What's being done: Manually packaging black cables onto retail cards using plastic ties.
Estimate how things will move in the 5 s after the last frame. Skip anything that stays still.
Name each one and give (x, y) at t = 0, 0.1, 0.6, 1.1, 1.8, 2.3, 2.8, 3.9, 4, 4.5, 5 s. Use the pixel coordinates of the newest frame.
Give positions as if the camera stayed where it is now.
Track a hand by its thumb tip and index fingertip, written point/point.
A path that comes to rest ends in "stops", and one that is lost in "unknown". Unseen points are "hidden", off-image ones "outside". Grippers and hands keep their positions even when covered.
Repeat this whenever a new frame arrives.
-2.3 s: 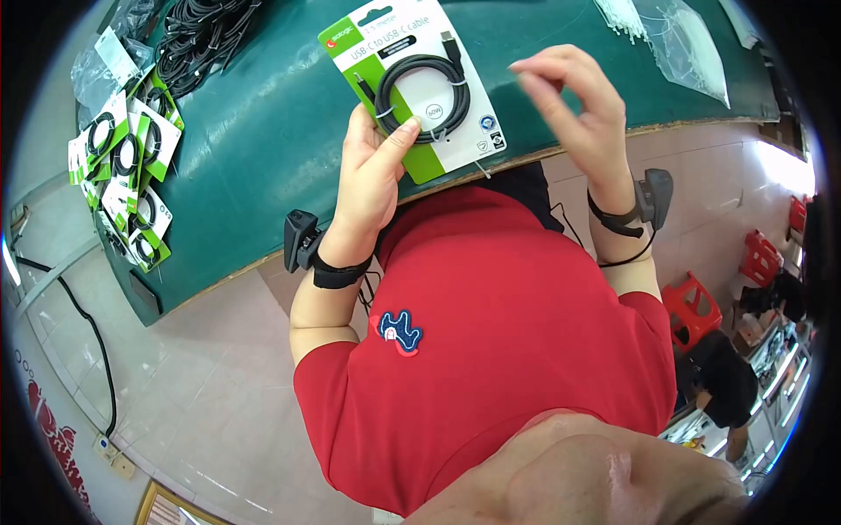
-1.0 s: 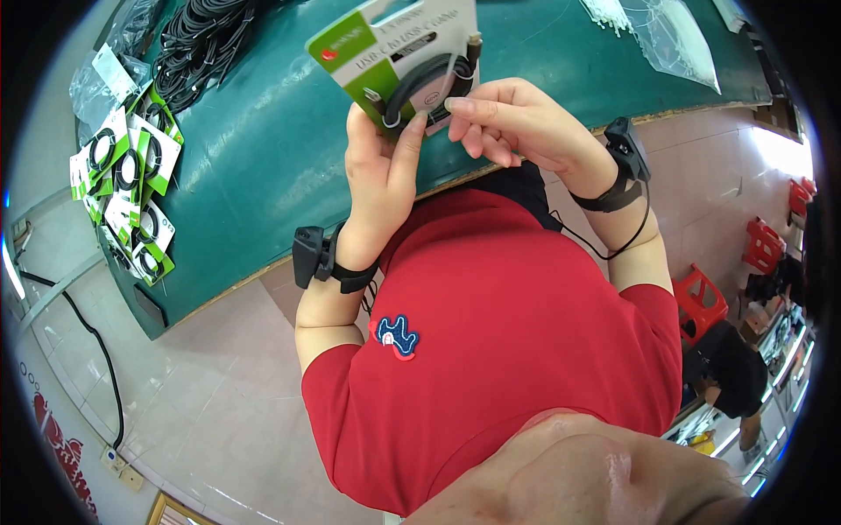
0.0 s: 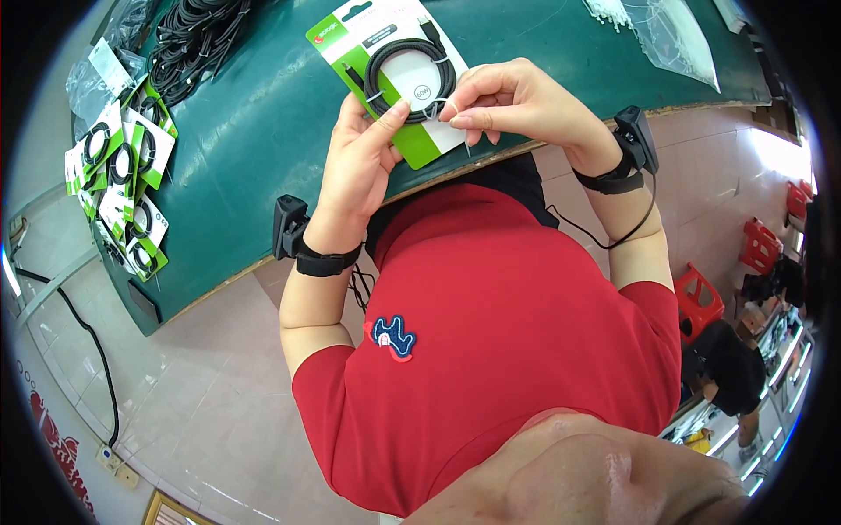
green and white retail card with tied black cable: (394, 79) (396, 81) (400, 85) (401, 86) (403, 87) (404, 87) (407, 78) (376, 73) (371, 71) (362, 64) (360, 64)
left hand: (401, 101)/(392, 79) (401, 102)/(394, 82) (403, 105)/(403, 89) (405, 107)/(404, 93) (406, 107)/(405, 93) (409, 109)/(406, 93) (389, 107)/(395, 82) (339, 102)/(372, 87) (337, 100)/(363, 83) (324, 93)/(355, 75) (319, 95)/(350, 74)
right hand: (456, 119)/(448, 121) (456, 124)/(449, 123) (453, 104)/(450, 95) (452, 105)/(452, 95) (453, 124)/(458, 115) (452, 136)/(455, 127) (469, 125)/(453, 99) (421, 109)/(439, 100) stops

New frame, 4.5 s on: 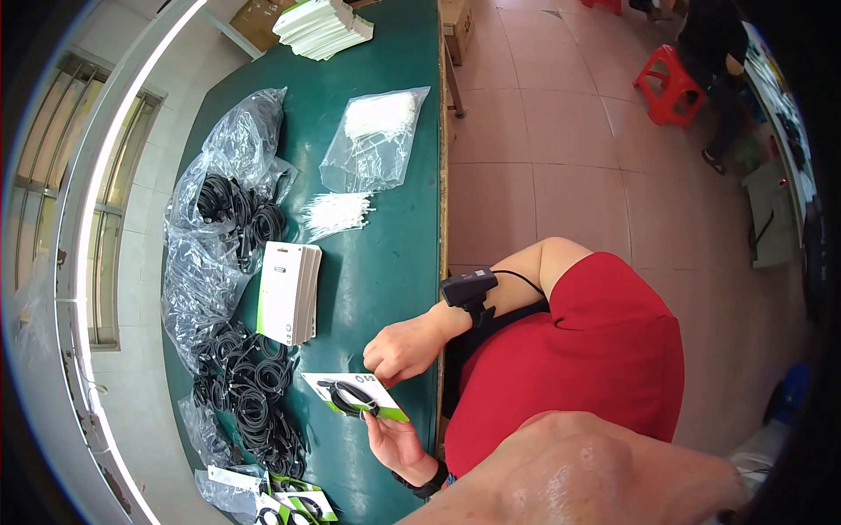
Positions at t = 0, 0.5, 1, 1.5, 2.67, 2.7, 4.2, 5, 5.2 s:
green and white retail card with tied black cable: (355, 396) (352, 402) (356, 410) (347, 395) (344, 378) (343, 378) (347, 415) (337, 470) (301, 510)
left hand: (363, 418)/(363, 397) (360, 425)/(358, 404) (366, 431)/(361, 412) (372, 406)/(350, 395) (384, 389)/(373, 392) (384, 389)/(373, 391) (372, 419)/(369, 407) (353, 473)/(347, 465) (307, 515)/(306, 513)
right hand: (391, 387)/(392, 376) (390, 391)/(394, 377) (398, 397)/(400, 386) (370, 362)/(375, 362) (373, 372)/(377, 364) (373, 371)/(377, 364) (388, 375)/(364, 373) (402, 380)/(392, 383) (398, 350)/(394, 349)

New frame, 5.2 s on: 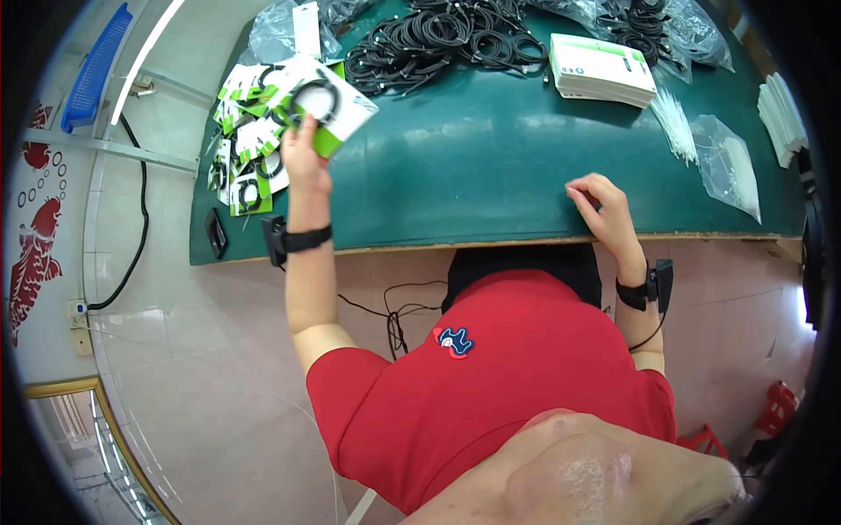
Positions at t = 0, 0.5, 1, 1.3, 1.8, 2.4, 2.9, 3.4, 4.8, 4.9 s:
green and white retail card with tied black cable: (319, 104) (287, 111) stops
coiled black cable: hidden hidden hidden hidden (481, 70) (538, 145) (562, 179) (549, 148) (547, 115) (542, 117)
coiled black cable: (493, 49) (493, 49) (493, 49) (493, 49) (495, 70) (488, 86) stops
left hand: (309, 114)/(307, 113) (267, 108)/(254, 114) (333, 81)/(324, 78) (474, 73)/(475, 61) (480, 88)/(480, 77) (519, 161)/(529, 153) (535, 188)/(546, 181) (508, 146)/(524, 150) (534, 179)/(538, 167) (569, 199)/(569, 181)
right hand: (574, 191)/(572, 187) (578, 190)/(579, 189) (579, 203)/(579, 200) (588, 200)/(587, 198) (587, 197)/(588, 195) (587, 169)/(580, 149) (589, 162)/(578, 142) (589, 144)/(569, 147) (556, 121)/(560, 118) (547, 119)/(551, 118)

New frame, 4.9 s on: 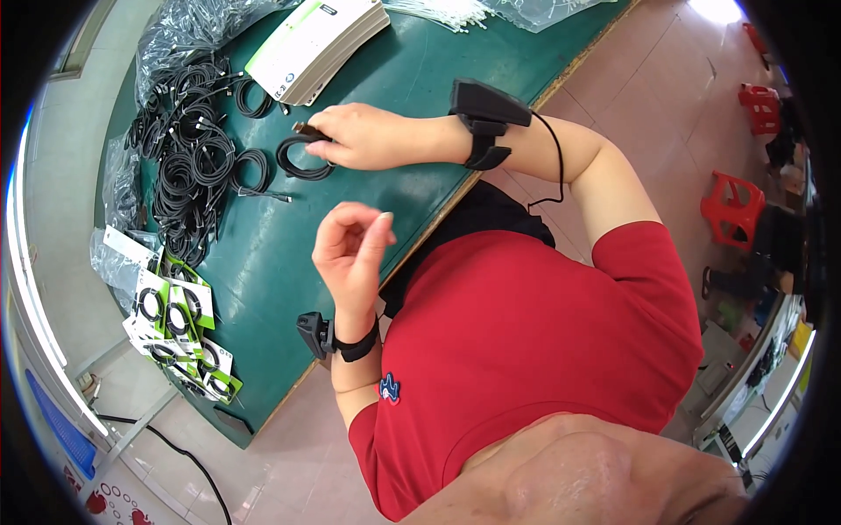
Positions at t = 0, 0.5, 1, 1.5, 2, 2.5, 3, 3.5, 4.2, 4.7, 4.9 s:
coiled black cable: (305, 156) (302, 213) (300, 210) (310, 222) (295, 226) (290, 219) (288, 186) (320, 126) (328, 124) (305, 193) (304, 201)
left hand: (383, 223)/(368, 207) (479, 208)/(461, 124) (478, 205)/(462, 150) (476, 209)/(459, 160) (484, 214)/(483, 180) (488, 212)/(486, 170) (482, 207)/(476, 159) (389, 191)/(375, 175) (383, 187)/(371, 183) (466, 193)/(462, 149) (467, 188)/(454, 144)
right hand: (308, 155)/(314, 143) (328, 205)/(322, 197) (335, 203)/(325, 194) (325, 224)/(323, 212) (296, 214)/(308, 219) (291, 199)/(302, 215) (296, 162)/(300, 180) (338, 113)/(331, 116) (347, 101)/(335, 116) (303, 177)/(315, 187) (303, 190)/(316, 192)

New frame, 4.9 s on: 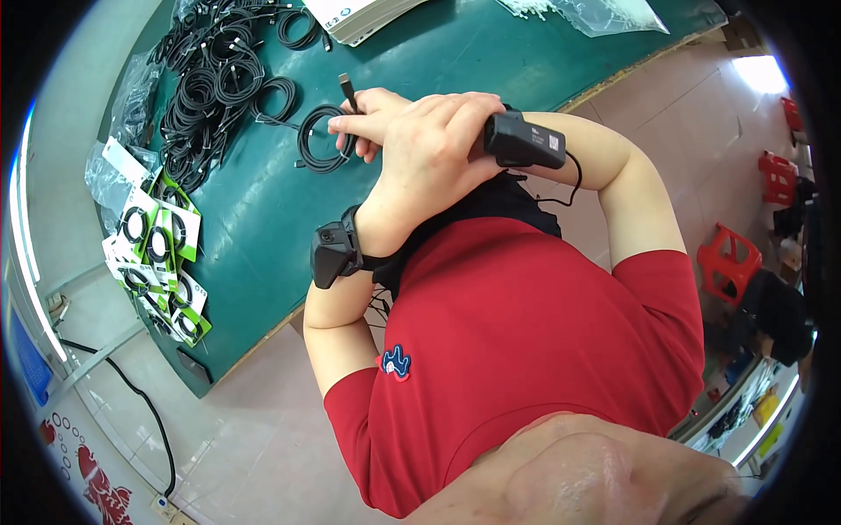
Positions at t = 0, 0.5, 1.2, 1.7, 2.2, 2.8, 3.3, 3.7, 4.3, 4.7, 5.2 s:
coiled black cable: (326, 138) (327, 179) (345, 189) (343, 205) (335, 196) (341, 192) (417, 136) (379, 128) (380, 143) (357, 155) (371, 148)
left hand: (501, 157)/(502, 108) (504, 151)/(474, 105) (505, 169)/(476, 106) (523, 171)/(492, 102) (522, 149)/(477, 98) (514, 168)/(493, 101) (411, 181)/(406, 174) (349, 152)/(352, 132) (326, 148)/(346, 120) (302, 169)/(308, 136) (308, 156)/(320, 146)
right hand: (329, 125)/(340, 132) (364, 171)/(354, 148) (358, 219)/(330, 198) (377, 200)/(353, 181) (405, 182)/(382, 163) (413, 178)/(390, 165) (442, 123)/(422, 114) (404, 104)/(396, 123) (400, 87)/(398, 138) (398, 101)/(383, 117) (411, 89)/(388, 107)

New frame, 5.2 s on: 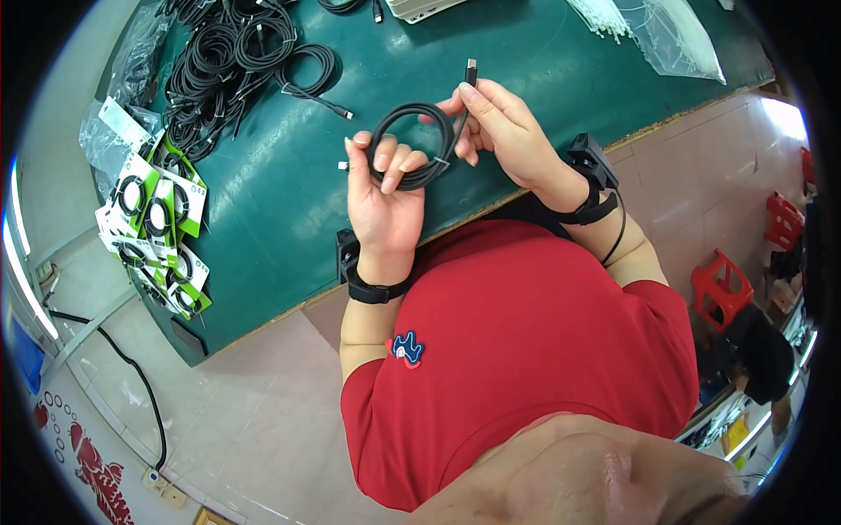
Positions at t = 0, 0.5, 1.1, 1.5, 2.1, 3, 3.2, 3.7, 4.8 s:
coiled black cable: (411, 146) (430, 153) (452, 130) (438, 154) (452, 155) (440, 166) (429, 170) (454, 185) (601, 35)
empty green and white retail card: (428, 4) (428, 4) (428, 4) (428, 4) (428, 4) (428, 4) (428, 4) (428, 4) (448, 23)
left hand: (339, 145)/(356, 137) (357, 131)/(390, 120) (367, 126)/(414, 86) (365, 132)/(408, 116) (388, 120)/(424, 111) (379, 121)/(410, 122) (379, 114)/(407, 120) (460, 121)/(477, 134) (381, 92)/(392, 72)
right hand: (463, 90)/(433, 102) (447, 116)/(422, 99) (484, 88)/(447, 80) (462, 119)/(431, 104) (472, 106)/(430, 107) (469, 125)/(458, 132) (494, 193)/(474, 166) (505, 210)/(489, 204) (587, 82)/(591, 57)

